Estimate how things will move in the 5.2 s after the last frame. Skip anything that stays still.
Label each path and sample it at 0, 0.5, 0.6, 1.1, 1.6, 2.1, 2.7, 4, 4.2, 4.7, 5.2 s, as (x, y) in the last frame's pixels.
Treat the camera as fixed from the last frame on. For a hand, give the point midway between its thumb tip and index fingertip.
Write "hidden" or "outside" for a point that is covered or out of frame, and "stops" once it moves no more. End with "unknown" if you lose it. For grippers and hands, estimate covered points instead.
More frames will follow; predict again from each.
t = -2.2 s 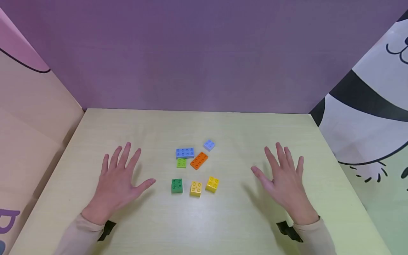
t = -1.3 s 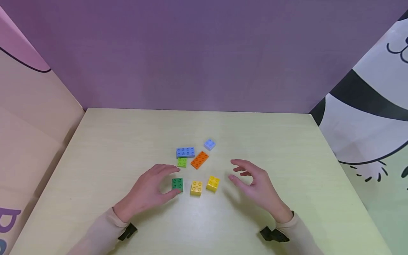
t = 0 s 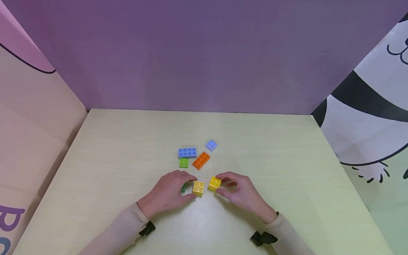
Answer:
bright yellow square brick: (215, 184) (215, 184) (215, 183) (215, 180) (213, 178) (206, 180) (201, 183) stops
right hand: (223, 183) (223, 183) (223, 182) (224, 179) (222, 176) (215, 179) (209, 181) stops

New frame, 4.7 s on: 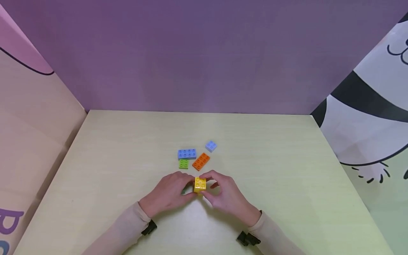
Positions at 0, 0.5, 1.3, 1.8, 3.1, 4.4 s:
dark green square brick: (184, 190) (184, 190) (179, 186) (179, 180) (191, 172) (201, 178)
left hand: (205, 187) (198, 186) (188, 185) (189, 180) (200, 173) (209, 179)

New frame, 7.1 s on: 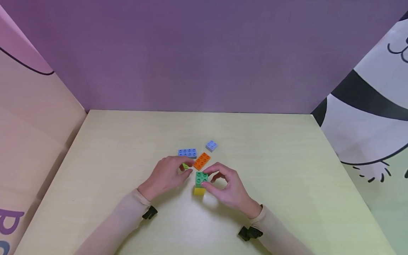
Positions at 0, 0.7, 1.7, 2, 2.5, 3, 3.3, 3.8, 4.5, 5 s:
long orange brick: (202, 161) (202, 161) (203, 161) (203, 160) (202, 159) (200, 158) (196, 159) (193, 161) (191, 163) (191, 167)
left hand: (201, 167) (208, 164) (214, 161) (213, 160) (212, 159) (211, 159) (207, 160) (204, 162) (202, 164) (203, 168)

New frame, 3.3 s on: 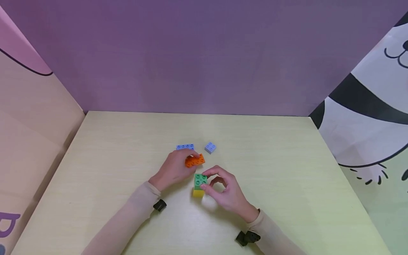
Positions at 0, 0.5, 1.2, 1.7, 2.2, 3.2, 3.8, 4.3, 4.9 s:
long orange brick: (195, 161) (193, 163) (190, 165) (191, 169) (193, 175) (196, 179) stops
left hand: (206, 161) (204, 164) (202, 166) (203, 170) (206, 175) (209, 181) stops

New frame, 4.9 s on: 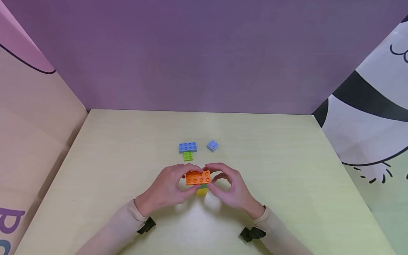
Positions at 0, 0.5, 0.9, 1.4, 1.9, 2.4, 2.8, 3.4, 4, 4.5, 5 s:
left hand: (209, 178) (208, 179) (207, 179) (193, 169) (192, 163) (197, 159) (198, 157) (200, 156) (200, 156) (199, 158) (196, 162)

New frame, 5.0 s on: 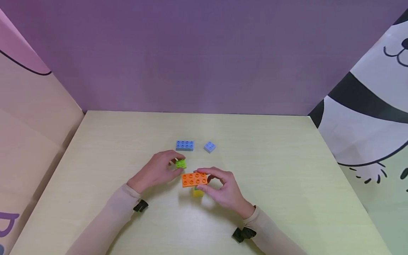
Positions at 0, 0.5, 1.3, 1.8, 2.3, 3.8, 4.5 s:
pale yellow square brick: (198, 193) (199, 192) (200, 184) stops
bright yellow square brick: (198, 191) (200, 188) (201, 181) stops
dark green square brick: (196, 188) (199, 184) (200, 177) (200, 175) stops
long orange brick: (194, 180) (197, 175) (198, 168) stops
right hand: (205, 177) (208, 174) (208, 167) (209, 166) (209, 165) (214, 148) (199, 145)

